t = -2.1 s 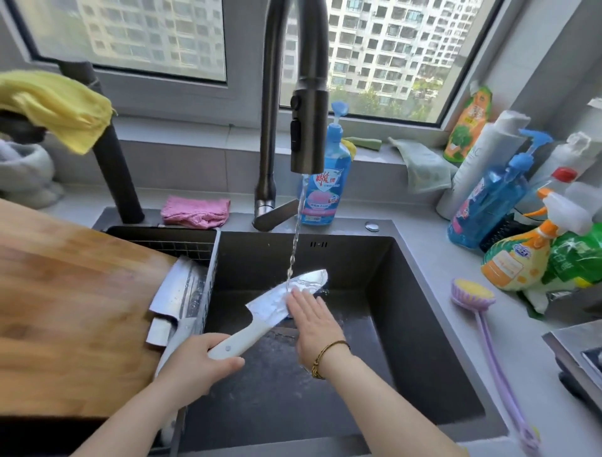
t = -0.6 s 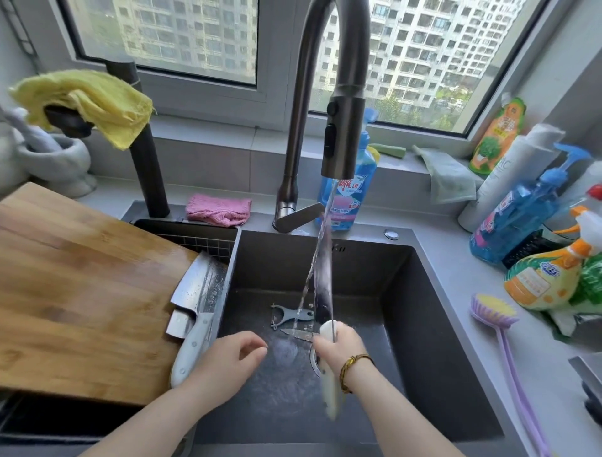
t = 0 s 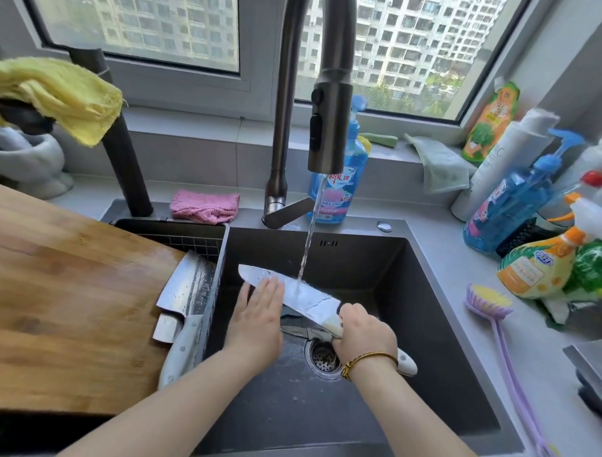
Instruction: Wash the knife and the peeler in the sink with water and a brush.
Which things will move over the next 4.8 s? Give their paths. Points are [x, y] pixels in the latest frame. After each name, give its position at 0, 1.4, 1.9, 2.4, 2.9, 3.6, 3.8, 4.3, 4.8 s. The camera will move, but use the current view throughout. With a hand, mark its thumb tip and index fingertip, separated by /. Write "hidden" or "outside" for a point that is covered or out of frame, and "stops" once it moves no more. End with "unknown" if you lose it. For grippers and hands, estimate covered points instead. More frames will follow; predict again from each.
large white-handled chef's knife: [320, 313] [314, 304] [223, 314] [164, 328] [189, 329] [187, 345] [186, 345] [193, 319] [193, 319]
left hand: [279, 315]/[284, 268] [259, 299]/[260, 282] [251, 365]/[241, 367] [155, 384]/[157, 387] [183, 372]/[177, 364] [184, 381]/[170, 374] [177, 355]/[176, 348] [231, 343]/[223, 305] [224, 343]/[223, 322]
right hand: [335, 319]/[337, 312] [312, 321]/[325, 321] [232, 311]/[213, 333] [212, 313]/[211, 320] [214, 315]/[205, 325] [219, 324]/[206, 337] [232, 329]/[221, 338] [323, 343]/[323, 336] [329, 332]/[324, 318]

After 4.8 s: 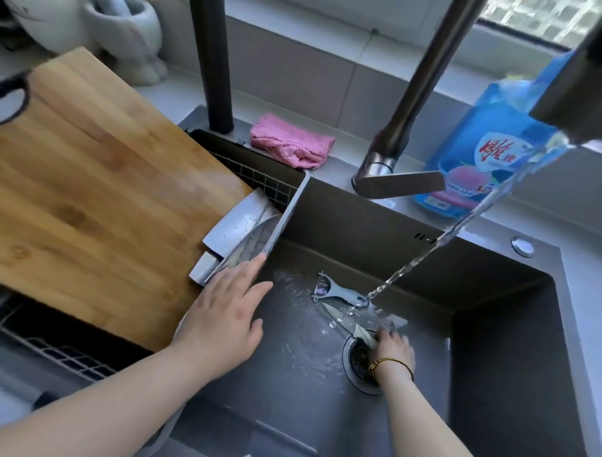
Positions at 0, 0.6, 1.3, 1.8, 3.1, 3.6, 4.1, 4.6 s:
small white paring knife: [357, 331] [375, 346] [396, 382] [361, 334] [347, 348] [330, 342] [349, 345] [315, 334]
left hand: [258, 319]/[266, 291] [253, 348]/[257, 312] [351, 371]/[359, 401] [332, 334]/[331, 354] [316, 339]/[310, 360] [311, 331]/[299, 360] [323, 328]/[308, 371] [316, 327]/[316, 319]
right hand: [382, 341]/[381, 321] [360, 355]/[371, 367] [370, 369]/[354, 364] outside [435, 358]/[427, 343] [407, 353]/[401, 339] [470, 353]/[457, 344] [390, 347]/[386, 331]

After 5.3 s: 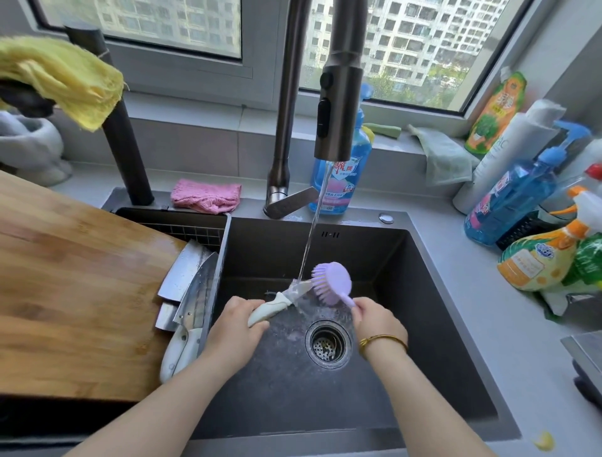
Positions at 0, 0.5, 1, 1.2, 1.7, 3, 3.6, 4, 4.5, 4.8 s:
small white paring knife: [281, 302] [280, 301] [277, 302] [271, 298] [287, 305] [153, 293] [172, 315] stops
purple dish brush: [361, 315] [473, 304] [510, 334] [514, 326] [456, 298] stops
left hand: [265, 312]/[265, 293] [265, 308]/[263, 292] [264, 314]/[257, 294] [256, 309]/[263, 315] [263, 316]/[277, 331] [144, 311]/[139, 308] [151, 317]/[156, 313] [219, 302]/[217, 287] [237, 301]/[225, 270] [235, 332]/[224, 317]
right hand: [350, 298]/[349, 299] [463, 295]/[459, 298] [501, 318]/[495, 319] [494, 299]/[503, 299] [294, 300]/[292, 304] [217, 335]/[209, 341] [227, 335]/[215, 340] [279, 340]/[278, 343] [313, 313]/[304, 296] [300, 304]/[291, 292]

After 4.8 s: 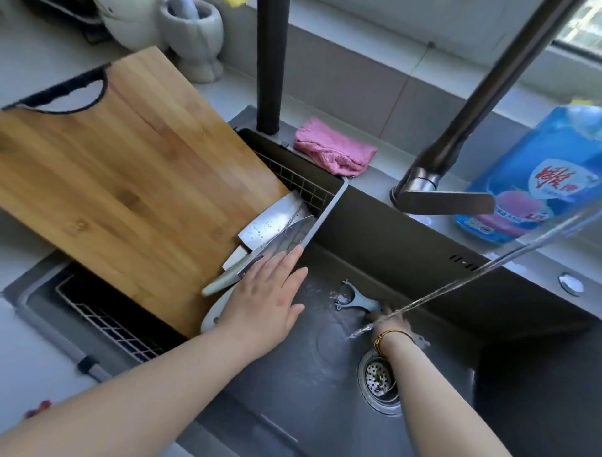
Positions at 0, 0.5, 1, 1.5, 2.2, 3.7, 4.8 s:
light blue peeler: [358, 301] [358, 317] [421, 340] [416, 352] [392, 340] [373, 314] [373, 297]
left hand: [293, 326]/[290, 297] [306, 291]/[311, 250] [300, 292]/[306, 286] [383, 391]/[402, 381] [365, 350]/[379, 367] [359, 309]/[380, 330] [354, 309]/[367, 305]
right hand: [378, 322]/[373, 301] [361, 329]/[370, 328] [396, 353]/[392, 356] [393, 382]/[381, 374] outside [460, 413]/[446, 369] [448, 421]/[446, 383]

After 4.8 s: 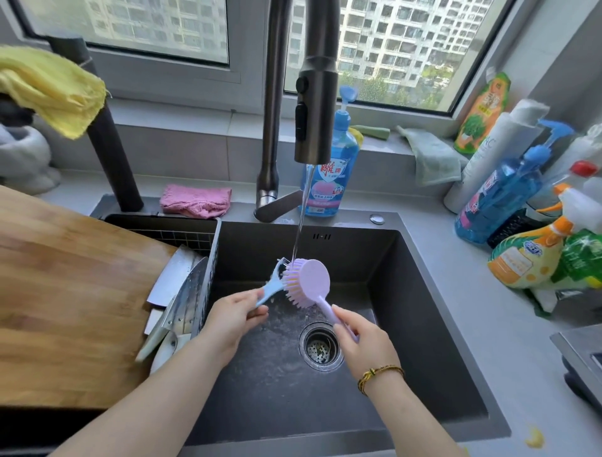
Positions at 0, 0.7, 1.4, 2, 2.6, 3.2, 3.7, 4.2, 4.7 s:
light blue peeler: [273, 285] [267, 303] [273, 307] [260, 301] [253, 301] [272, 291] [292, 287] [300, 283] [293, 282]
purple dish brush: [339, 322] [331, 317] [340, 327] [332, 332] [315, 331] [356, 328] [439, 313] [485, 317] [484, 323]
left hand: [259, 296]/[266, 289] [253, 302]/[262, 295] [247, 309]/[253, 298] [239, 304]/[242, 293] [249, 303]/[262, 297] [250, 297]/[252, 290] [272, 289]/[276, 286] [278, 284]/[291, 285] [275, 288]/[287, 287]
right hand: [334, 320]/[327, 303] [321, 308]/[311, 292] [330, 315]/[322, 312] [324, 316]/[314, 313] [306, 318]/[296, 308] [348, 338]/[352, 344] [433, 309]/[424, 314] [481, 310]/[486, 311] [307, 300]/[307, 292]

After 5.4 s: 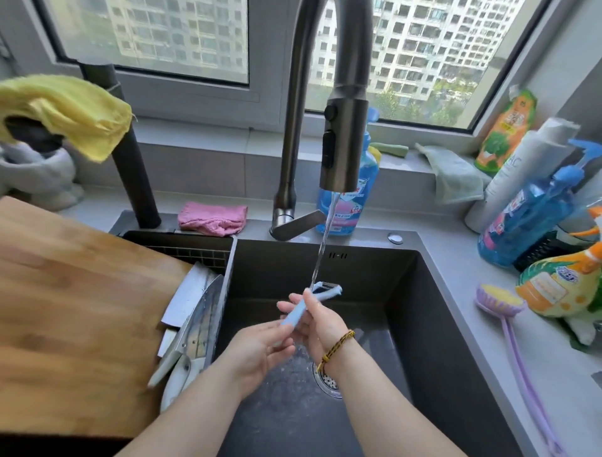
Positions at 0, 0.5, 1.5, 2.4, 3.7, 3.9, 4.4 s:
light blue peeler: [307, 302] [308, 302] [305, 305] [104, 381] [103, 431] [103, 438] [103, 438]
left hand: [293, 324]/[303, 323] [301, 329]/[303, 326] [293, 320]/[300, 330] [43, 393]/[68, 377] [142, 397]/[152, 368] [223, 381]/[228, 346] [251, 364]/[238, 319]
right hand: [296, 292]/[284, 298] [292, 298]/[285, 308] [299, 300]/[284, 310] [197, 359]/[204, 335] [243, 372]/[244, 352] [328, 363]/[325, 346] [480, 360]/[492, 342]

